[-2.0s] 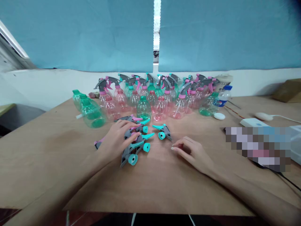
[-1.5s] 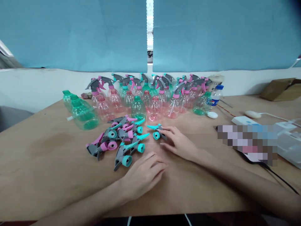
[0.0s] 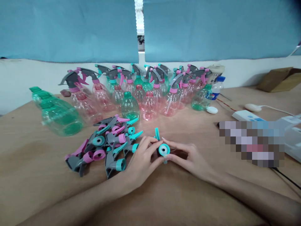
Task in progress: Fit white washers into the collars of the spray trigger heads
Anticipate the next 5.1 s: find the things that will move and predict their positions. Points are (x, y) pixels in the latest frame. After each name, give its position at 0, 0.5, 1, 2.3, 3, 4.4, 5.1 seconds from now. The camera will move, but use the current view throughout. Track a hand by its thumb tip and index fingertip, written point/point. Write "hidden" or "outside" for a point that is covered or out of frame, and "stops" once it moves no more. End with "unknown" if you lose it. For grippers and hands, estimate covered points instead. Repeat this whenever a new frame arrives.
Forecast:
grey and teal spray trigger head: (162, 148) (162, 151) (161, 151) (162, 150) (163, 150) (167, 153) (169, 154)
left hand: (167, 157)/(167, 144) (167, 158)/(166, 150) (165, 157)/(168, 147) (165, 157)/(166, 147) (163, 156)/(166, 145) (173, 165)/(171, 158) (172, 163)/(172, 158)
right hand: (166, 158)/(160, 143) (168, 162)/(167, 153) (167, 162)/(164, 151) (167, 161)/(166, 155) (168, 158)/(165, 150) (168, 167)/(168, 161) (167, 164)/(179, 165)

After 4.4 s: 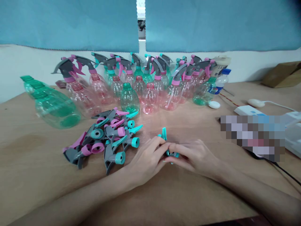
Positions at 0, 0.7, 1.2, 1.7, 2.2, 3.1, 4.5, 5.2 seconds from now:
white washer: hidden hidden (176, 152) (179, 136) (188, 137) (170, 148) (167, 148) (165, 143)
left hand: (173, 158)/(171, 151) (172, 157)/(172, 152) (171, 154)/(172, 145) (169, 152)/(170, 144) (169, 153)/(171, 144) (169, 154)/(172, 142) (165, 150)/(171, 139) (166, 151)/(174, 139)
right hand: (168, 161)/(169, 154) (168, 158)/(179, 159) (171, 156)/(178, 155) (179, 139)/(176, 138) (190, 137)/(175, 134) (180, 143)/(171, 143) (173, 150)/(169, 145) (172, 149)/(169, 146)

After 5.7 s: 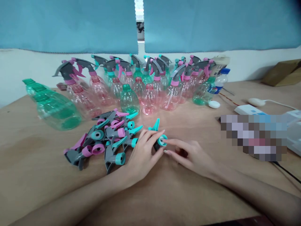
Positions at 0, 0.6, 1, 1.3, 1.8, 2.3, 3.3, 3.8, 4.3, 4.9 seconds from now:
grey and teal spray trigger head: (159, 141) (160, 143) (128, 134) (85, 125) (97, 140) (100, 136) (106, 130) stops
grey and teal spray trigger head: (115, 158) (115, 158) (115, 158) (115, 158) (115, 158) (115, 158) (118, 160) (128, 158) (183, 150) (171, 145)
white washer: (163, 141) (163, 143) (131, 134) (86, 124) hidden hidden (107, 129) stops
white washer: hidden hidden hidden hidden hidden hidden hidden (132, 162) (182, 143) (174, 137)
left hand: (162, 146)/(167, 134) (165, 149)/(167, 138) (133, 141)/(134, 126) (90, 129)/(84, 114) (98, 150)/(99, 137) (99, 151)/(96, 131) (120, 171)/(123, 156) (130, 176)/(132, 158) (181, 152)/(186, 144) (176, 142)/(176, 133)
right hand: (168, 153)/(162, 144) (175, 150)/(170, 137) (172, 144)/(172, 139) (171, 146)/(170, 147) (160, 156)/(159, 153) (96, 171)/(94, 137) (121, 149)/(122, 138) (173, 166)/(167, 146) (192, 165)/(186, 155) (169, 166)/(168, 157)

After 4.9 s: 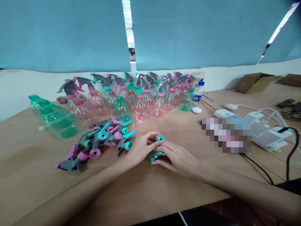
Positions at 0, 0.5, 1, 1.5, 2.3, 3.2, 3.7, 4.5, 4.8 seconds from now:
white washer: (161, 139) (163, 142) (167, 138) (169, 148) (159, 144) stops
left hand: (162, 143)/(163, 136) (162, 144)/(164, 140) (149, 129)/(152, 135) (166, 153)/(160, 142) (157, 151)/(159, 145) (157, 149)/(161, 144) (157, 149)/(161, 146) (156, 147)/(159, 144) (156, 147)/(158, 143)
right hand: (156, 163)/(156, 156) (162, 151)/(160, 137) (161, 147)/(163, 139) (161, 151)/(161, 148) (160, 147)/(158, 143) (160, 148)/(156, 142) (159, 148)/(154, 141) (160, 148)/(153, 140) (160, 147)/(153, 138)

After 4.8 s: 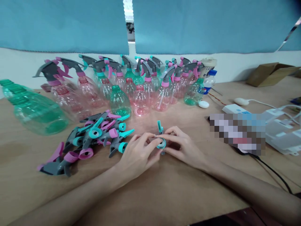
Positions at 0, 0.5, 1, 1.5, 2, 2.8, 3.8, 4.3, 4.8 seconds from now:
grey and teal spray trigger head: (161, 141) (162, 140) (161, 141) (162, 140) (163, 140) (161, 141) (167, 132) (164, 136) (163, 138)
white washer: (161, 143) (162, 141) (161, 143) (162, 142) (163, 142) (162, 144) (154, 142) (154, 134) (152, 133)
left hand: (158, 148)/(161, 143) (160, 149)/(161, 142) (158, 149)/(159, 141) (163, 155)/(162, 142) (159, 151)/(164, 141) (159, 143)/(160, 145) (153, 139)/(153, 139) (151, 136)/(155, 137) (153, 135)/(153, 138)
right hand: (163, 149)/(155, 138) (163, 147)/(159, 139) (162, 150)/(158, 139) (165, 146)/(159, 138) (164, 146)/(162, 141) (163, 148)/(161, 141) (167, 139)/(166, 132) (163, 145)/(162, 136) (162, 147)/(161, 139)

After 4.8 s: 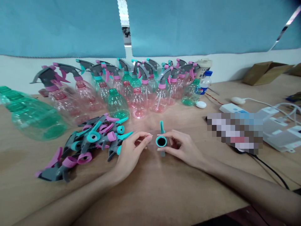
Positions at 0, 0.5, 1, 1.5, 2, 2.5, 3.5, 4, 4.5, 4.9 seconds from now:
grey and teal spray trigger head: (161, 140) (161, 144) (159, 147) (161, 148) (161, 145) (162, 145) (161, 145) (161, 146) (173, 128) (181, 124)
white washer: (150, 136) (158, 145) (159, 149) (160, 150) (162, 147) (163, 147) (162, 147) (163, 148) (171, 129) (179, 124)
left hand: (151, 137)/(151, 140) (155, 144)/(158, 142) (159, 148)/(158, 146) (162, 164)/(162, 156) (162, 162)/(163, 152) (162, 159)/(164, 151) (161, 156)/(161, 149) (163, 158)/(164, 152) (163, 161)/(164, 151) (146, 166)/(152, 164)
right hand: (160, 149)/(159, 140) (159, 154)/(156, 143) (159, 157)/(155, 147) (161, 158)/(156, 146) (163, 152)/(159, 143) (163, 153)/(159, 143) (163, 154)/(162, 146) (163, 154)/(162, 147) (170, 134)/(171, 127) (176, 129)/(178, 122)

